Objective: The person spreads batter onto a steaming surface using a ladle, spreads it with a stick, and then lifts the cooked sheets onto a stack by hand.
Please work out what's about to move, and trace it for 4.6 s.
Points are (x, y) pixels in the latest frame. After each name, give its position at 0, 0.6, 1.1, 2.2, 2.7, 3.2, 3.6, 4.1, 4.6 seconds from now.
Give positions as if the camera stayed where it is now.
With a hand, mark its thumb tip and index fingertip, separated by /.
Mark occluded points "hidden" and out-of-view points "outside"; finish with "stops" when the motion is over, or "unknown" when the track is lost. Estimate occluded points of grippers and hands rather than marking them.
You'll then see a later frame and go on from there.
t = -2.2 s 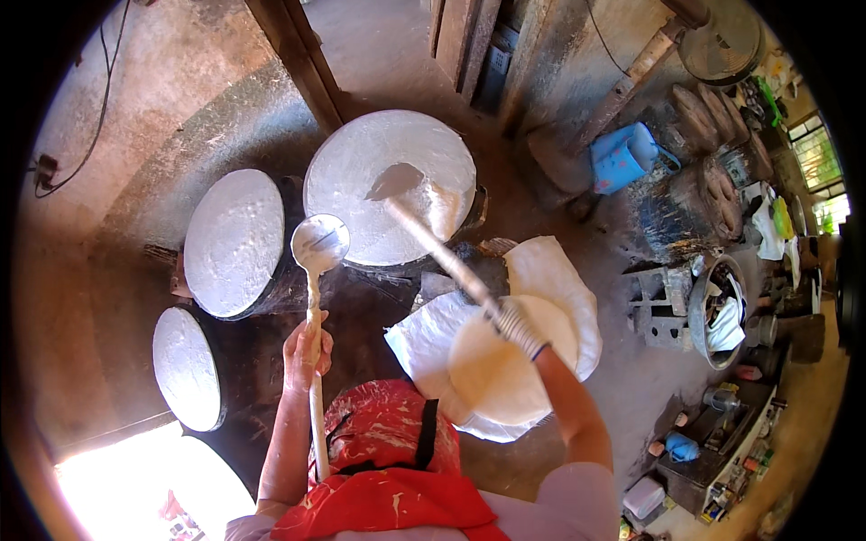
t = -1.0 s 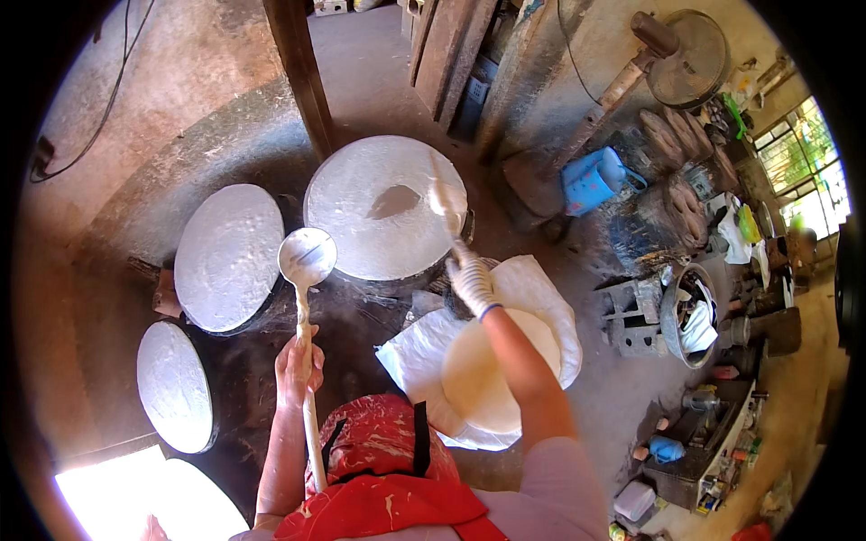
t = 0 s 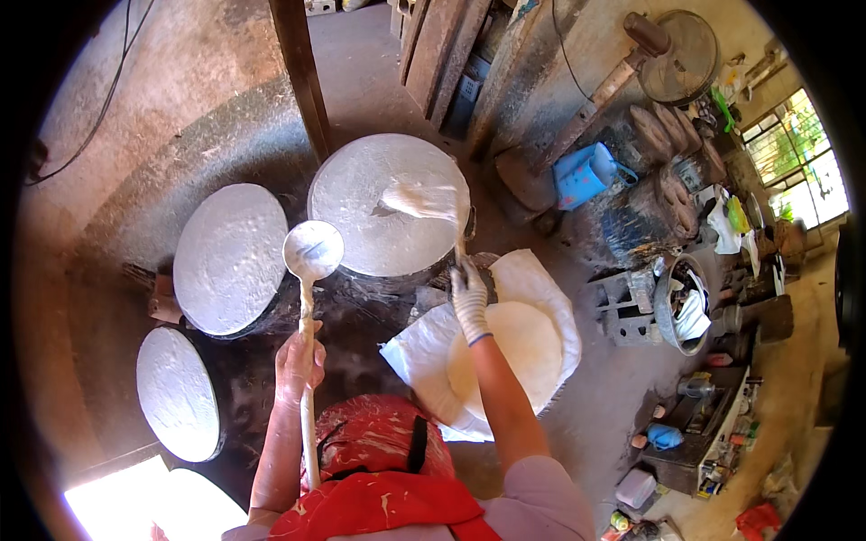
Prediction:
long-handled metal ladle: (307, 325) (323, 274) (344, 270) (289, 283) (349, 254) (371, 229) (344, 237) (294, 403) (361, 526)
flat wooden spreading stick: (459, 237) (419, 236) (427, 270) (364, 285) (390, 285) (471, 186) (472, 189) (384, 154) (215, 515)
left hand: (303, 332)/(322, 325) (330, 256)/(341, 258) (355, 249)/(358, 257) (284, 259)/(311, 251) (334, 250)/(364, 238) (355, 237)/(383, 229) (326, 251)/(353, 239) (276, 384)/(296, 366) (346, 521)/(350, 510)
right hand: (451, 274)/(457, 261) (460, 267)/(456, 258) (452, 299)/(439, 301) (400, 326)/(398, 314) (432, 334)/(433, 332) (492, 234)/(487, 244) (486, 199)/(489, 216) (403, 210)/(402, 225) (263, 510)/(263, 503)

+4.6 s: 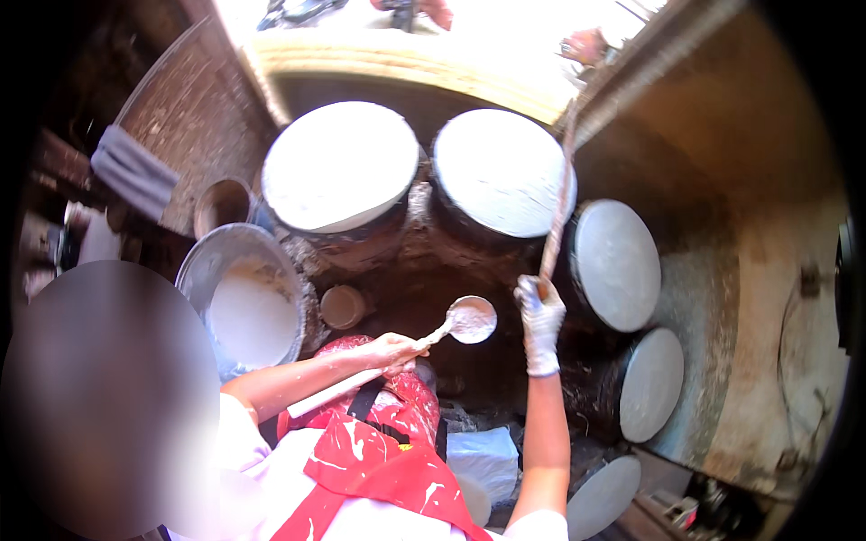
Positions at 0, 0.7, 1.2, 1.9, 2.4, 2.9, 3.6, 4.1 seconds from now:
long-handled metal ladle: (399, 356) (323, 348) (330, 343) (331, 342) (339, 319) (414, 320) (345, 312) (297, 349)
flat wooden spreading stick: (558, 210) (369, 103) (448, 137) (466, 103) (645, 435) (439, 422) (502, 339) (467, 192)
thin round batter sheet: (338, 165) (338, 165) (348, 169) (326, 148) (523, 426) (468, 474) (443, 467) (443, 467)
left hand: (422, 351)/(428, 361) (329, 334)/(342, 344) (336, 330)/(346, 338) (336, 329)/(346, 335) (348, 308)/(357, 317) (422, 312)/(436, 322) (352, 305)/(363, 312) (292, 347)/(308, 348)
right hand: (526, 287)/(526, 287) (394, 166)/(410, 161) (425, 176)/(435, 184) (396, 163)/(401, 175) (553, 475)/(556, 485) (428, 482)/(447, 480) (451, 362)/(448, 361) (433, 211)/(441, 220)

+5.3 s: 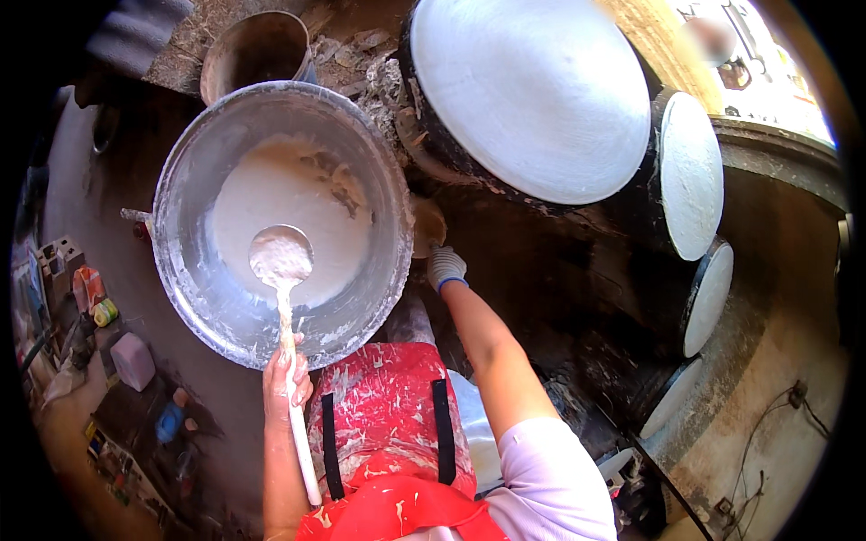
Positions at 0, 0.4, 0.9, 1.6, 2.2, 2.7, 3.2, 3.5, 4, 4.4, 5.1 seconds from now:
long-handled metal ladle: (288, 349) (279, 340) (300, 360) (281, 283) (319, 269) (211, 338) (221, 344) (288, 333) (617, 150) (591, 157) (540, 71)
flat wooden spreading stick: hidden (476, 308) (442, 276) (361, 299) (326, 280) (434, 341) (500, 346) (569, 335) (668, 201) (641, 194) (611, 136)
left hand: (284, 353)/(299, 337) (277, 340)/(289, 321) (281, 355)/(310, 340) (282, 253)/(281, 259) (313, 241)/(319, 254) (195, 317)/(228, 304) (203, 322)/(229, 312) (281, 287)/(316, 280) (658, 110)/(645, 110) (628, 129)/(619, 104) (569, 59)/(563, 19)
right hand: (435, 261)/(435, 249) (502, 351)/(499, 329) (455, 283)/(450, 290) (385, 336)/(384, 327) (347, 326)/(348, 319) (481, 446)/(481, 426) (498, 452)/(495, 426) (540, 452)/(557, 409) (640, 316)/(664, 286) (616, 285)/(637, 254) (565, 198)/(578, 182)

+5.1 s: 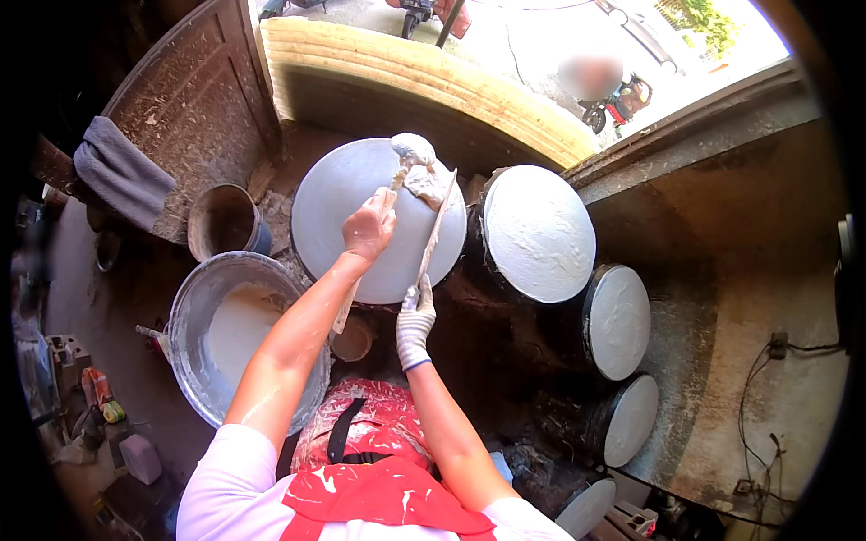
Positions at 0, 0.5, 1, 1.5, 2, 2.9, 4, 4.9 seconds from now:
long-handled metal ladle: (375, 227) (341, 233) (332, 243) (325, 260) (328, 271) (307, 319) (301, 360) (323, 367)
flat wooden spreading stick: (433, 241) (418, 223) (405, 225) (385, 215) (375, 214) (367, 229) (380, 251) (402, 258)
left hand: (388, 214)/(382, 192) (353, 220)/(343, 202) (343, 227)/(332, 210) (334, 242)/(321, 231) (330, 251)/(325, 247) (300, 297)/(305, 293) (294, 345)/(300, 337) (323, 350)/(329, 343)
right hand: (410, 286)/(422, 274) (406, 275)/(417, 263) (406, 266)/(414, 254) (400, 266)/(404, 252) (408, 264)/(406, 249) (421, 253)/(410, 242) (438, 242)/(426, 237) (472, 261)/(462, 252)

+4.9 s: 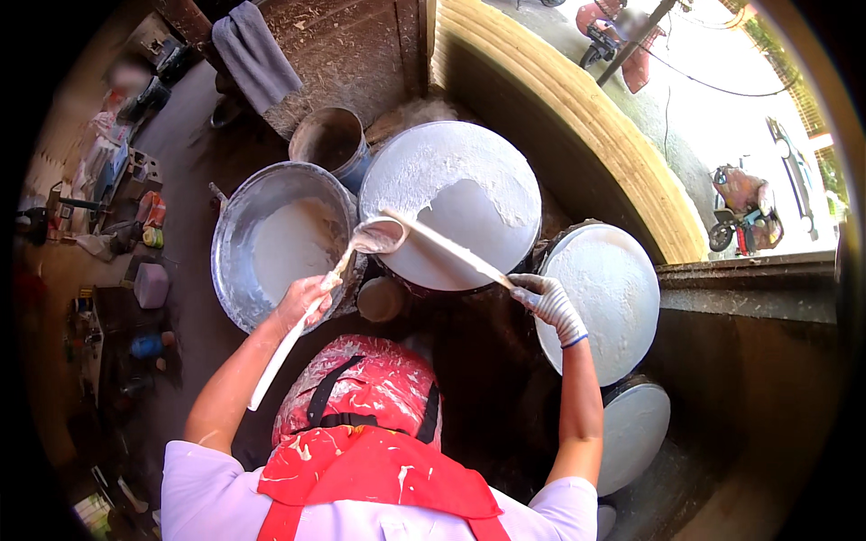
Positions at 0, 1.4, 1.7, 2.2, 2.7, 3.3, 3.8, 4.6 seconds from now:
long-handled metal ladle: (322, 298) (289, 303) (317, 312) (337, 329) (344, 322) (348, 324) (326, 314) (320, 313)
flat wooden spreading stick: (453, 249) (402, 294) (457, 314) (449, 301) (517, 270) (504, 284) (514, 215) (516, 247)
left hand: (330, 283)/(342, 282) (290, 289)/(311, 287) (318, 295)/(339, 293) (340, 318)/(359, 309) (346, 314)/(363, 305) (350, 314)/(370, 307) (323, 308)/(345, 301) (321, 309)/(344, 302)
right hand: (516, 290)/(513, 276) (399, 349)/(387, 355) (457, 365)/(441, 371) (471, 358)/(460, 373) (526, 327)/(513, 344) (523, 339)/(509, 358) (530, 279)/(536, 272) (496, 295)/(506, 282)

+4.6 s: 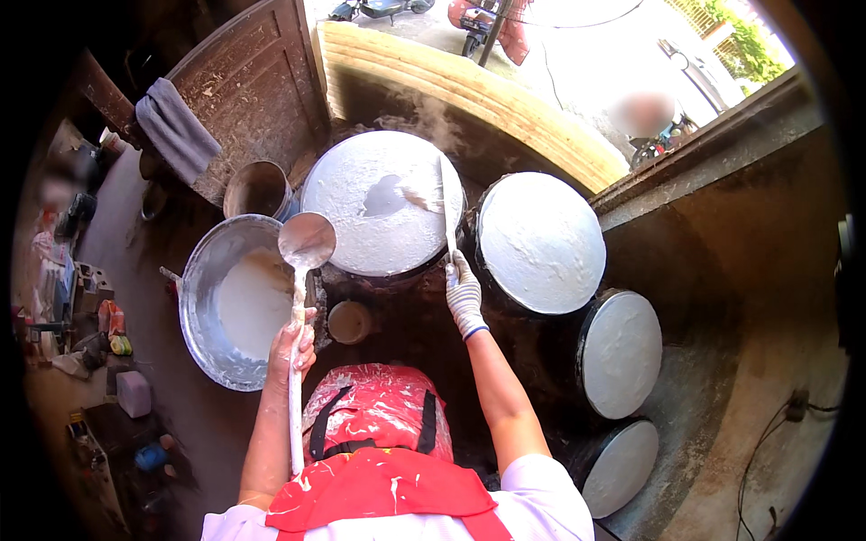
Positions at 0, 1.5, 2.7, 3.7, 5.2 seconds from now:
long-handled metal ladle: (298, 325) (308, 309) (271, 247) (335, 275) (350, 319)
flat wooden spreading stick: (448, 219) (413, 218) (418, 269) (572, 209) (602, 424)
thin round batter sheet: (541, 242) (541, 242) (541, 242) (541, 242) (566, 497)
left hand: (298, 320)/(316, 310) (310, 295)/(326, 288) (269, 208)/(293, 205) (329, 263)/(355, 259) (359, 300)/(383, 307)
right hand: (446, 266)/(451, 252) (436, 271)/(436, 256) (415, 329)/(421, 311) (567, 271)/(570, 272) (600, 512)/(619, 509)

